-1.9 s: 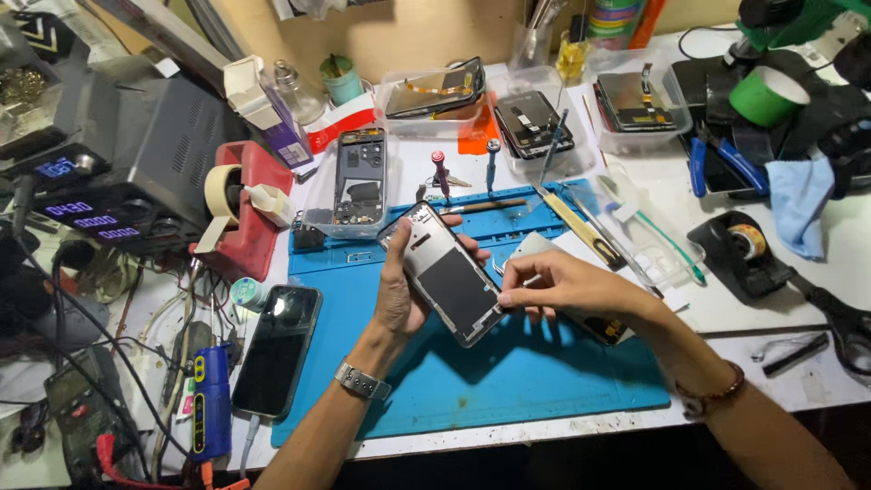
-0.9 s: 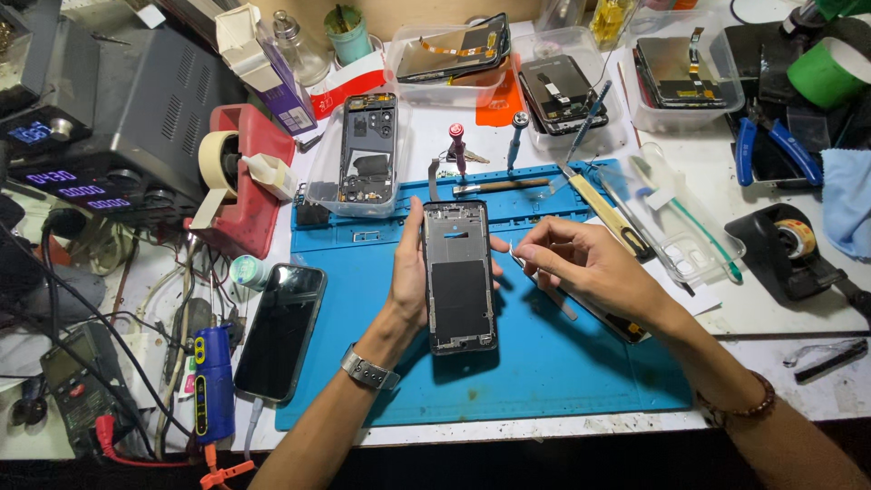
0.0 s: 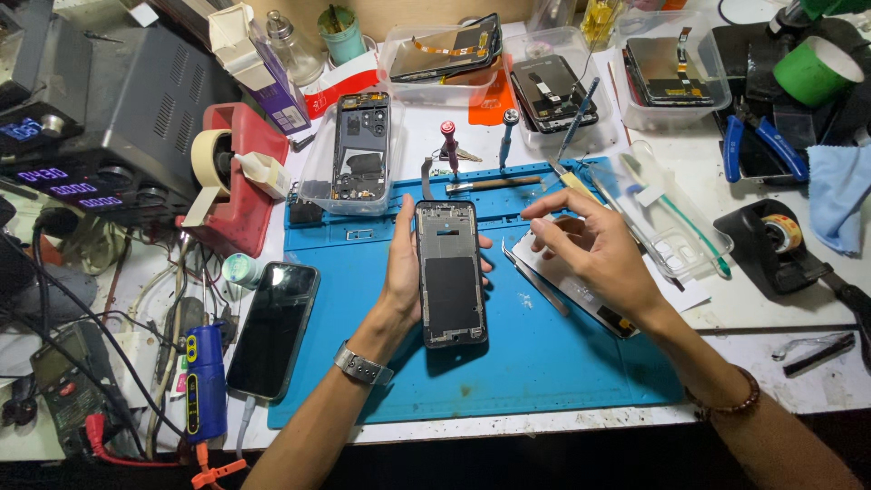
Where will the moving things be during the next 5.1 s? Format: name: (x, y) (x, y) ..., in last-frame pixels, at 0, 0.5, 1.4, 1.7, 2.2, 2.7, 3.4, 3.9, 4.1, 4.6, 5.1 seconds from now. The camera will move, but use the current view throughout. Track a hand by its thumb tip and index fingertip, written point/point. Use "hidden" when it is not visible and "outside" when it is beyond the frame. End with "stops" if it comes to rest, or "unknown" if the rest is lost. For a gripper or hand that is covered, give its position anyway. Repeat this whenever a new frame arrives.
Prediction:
curved metal tweezers: (536, 282) (512, 281) (524, 254) (520, 254) (517, 261) (542, 246) (565, 238) (599, 216) (599, 216) (607, 218) (607, 218)
left hand: (406, 208)/(480, 227) (390, 205)/(458, 220) (386, 212)/(452, 226) (388, 211)/(453, 226) (389, 208)/(456, 225) stops
right hand: (535, 230)/(525, 219) (498, 287)/(508, 284) (517, 266)/(515, 252) (517, 268)/(516, 255) (515, 271)/(514, 263) (535, 257)/(538, 245) (552, 246)/(556, 235) (591, 221)/(593, 218) (593, 221)/(592, 219) (599, 225)/(604, 222) (603, 224)/(606, 225)

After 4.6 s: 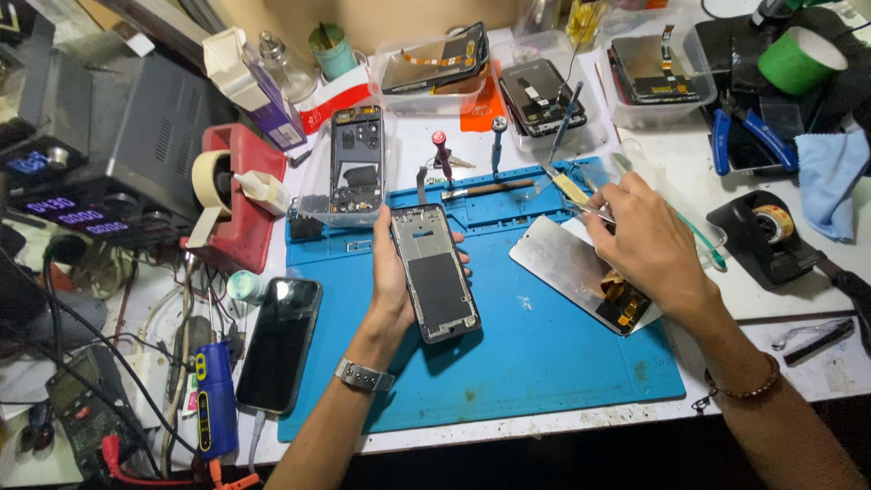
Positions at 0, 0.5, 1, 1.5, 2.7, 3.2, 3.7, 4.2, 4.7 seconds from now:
curved metal tweezers: (599, 215) (599, 215) (588, 220) (575, 212) (574, 225) stops
white glue tube: hidden hidden hidden hidden hidden hidden hidden (647, 120) (587, 222)
right hand: (591, 222)/(596, 219) (596, 222)/(599, 223) (572, 224)/(580, 221) (570, 223)/(575, 217) outside unknown

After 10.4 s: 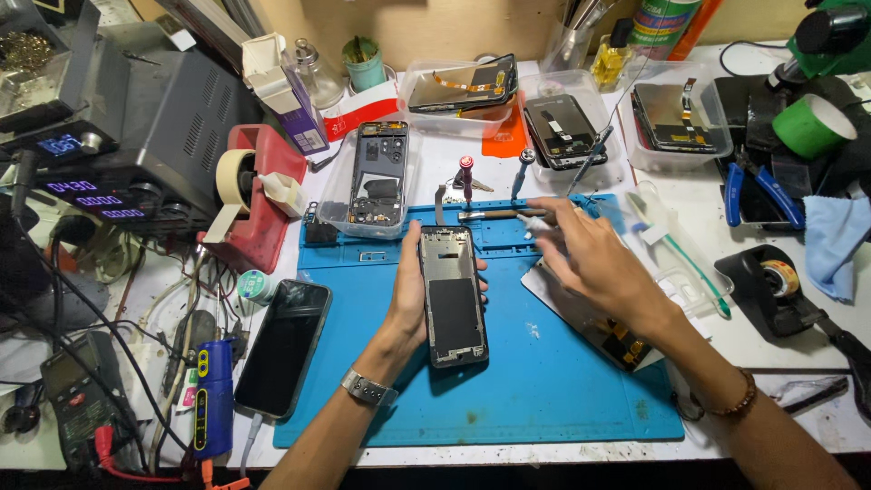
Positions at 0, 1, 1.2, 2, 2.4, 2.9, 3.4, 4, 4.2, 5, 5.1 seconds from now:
phone mid-frame chassis: (453, 295) (460, 302) (463, 303) (485, 322) (491, 335) stops
white glue tube: (547, 237) (537, 235) (520, 235) (540, 238) (493, 281) (479, 295) (476, 299) stops
left hand: (416, 230)/(478, 251) (422, 238)/(487, 258) (421, 238)/(487, 259) (435, 265)/(492, 242) (417, 265)/(471, 260) (414, 255)/(469, 268) (419, 255)/(477, 267) (421, 253)/(483, 262) stops
right hand: (545, 251)/(531, 214) (556, 256)/(526, 264) (542, 257)/(521, 264) (546, 257)/(538, 229) (498, 297)/(487, 277) (483, 303)/(476, 289) (483, 309)/(474, 299) stops

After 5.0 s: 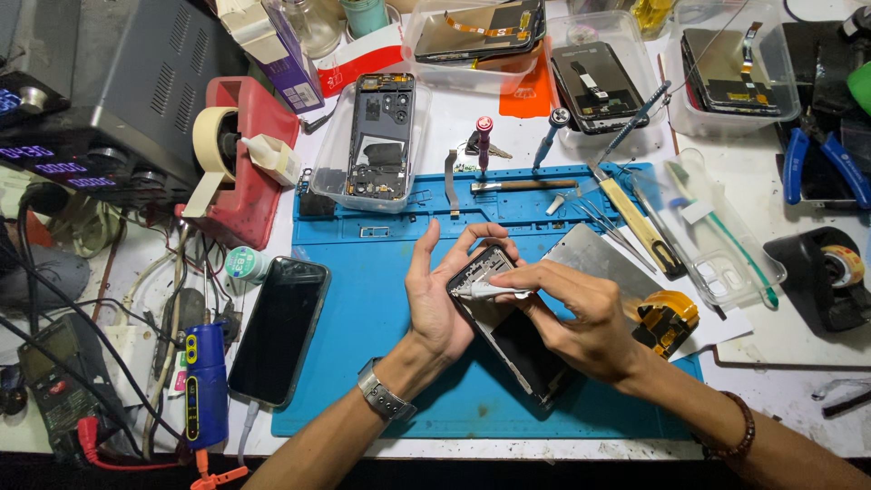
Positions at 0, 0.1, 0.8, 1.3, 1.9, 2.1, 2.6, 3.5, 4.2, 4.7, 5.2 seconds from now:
white glue tube: (490, 289) (491, 290) (490, 287) (491, 287) (492, 284) (491, 289) (495, 286) (500, 280) (501, 283) (524, 260) (512, 278)
left hand: (431, 231)/(503, 241) (430, 231)/(503, 240) (433, 231)/(506, 240) (434, 231)/(506, 241) (435, 231)/(506, 241) (434, 231)/(507, 240) (436, 231)/(507, 240) (436, 231)/(504, 243) (438, 230)/(506, 243) (405, 221)/(483, 227) (417, 222)/(502, 228)
right hand: (505, 298)/(494, 294) (505, 297)/(494, 293) (503, 296)/(491, 290) (503, 293)/(491, 287) (503, 293)/(492, 288) (503, 296)/(491, 291) (503, 295)/(494, 288) (509, 290)/(503, 283) (508, 292)/(504, 285) (529, 267)/(519, 263) (519, 281)/(513, 292)

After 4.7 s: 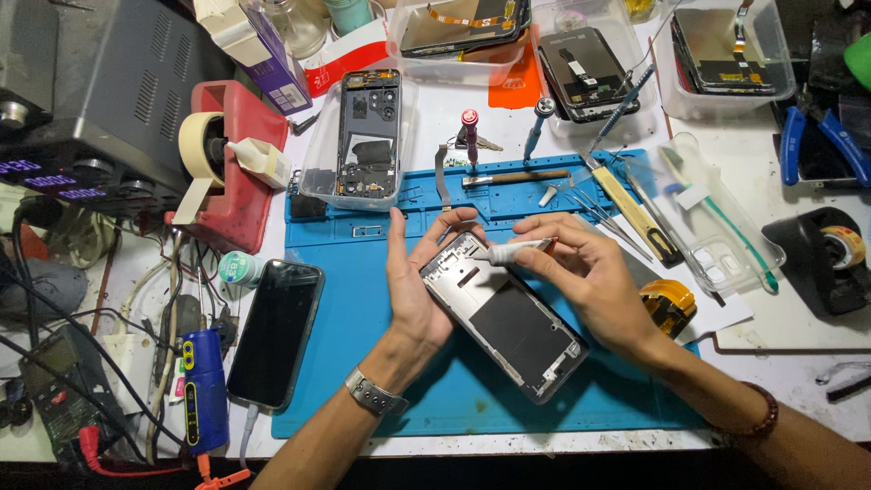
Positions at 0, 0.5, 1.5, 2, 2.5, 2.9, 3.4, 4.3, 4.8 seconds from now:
phone mid-frame chassis: (504, 316) (514, 310) stops
white glue tube: (513, 252) (503, 271) (494, 290) (488, 295) (484, 297) (486, 293) stops
left hand: (392, 218)/(473, 220) (403, 218)/(491, 221) (470, 254)/(489, 264) (455, 236)/(492, 263) stops
right hand: (519, 259)/(509, 255) (510, 274)/(506, 284) (502, 301)/(498, 291) (497, 304)/(495, 301) (495, 307)/(496, 308) (499, 305)/(499, 305) stops

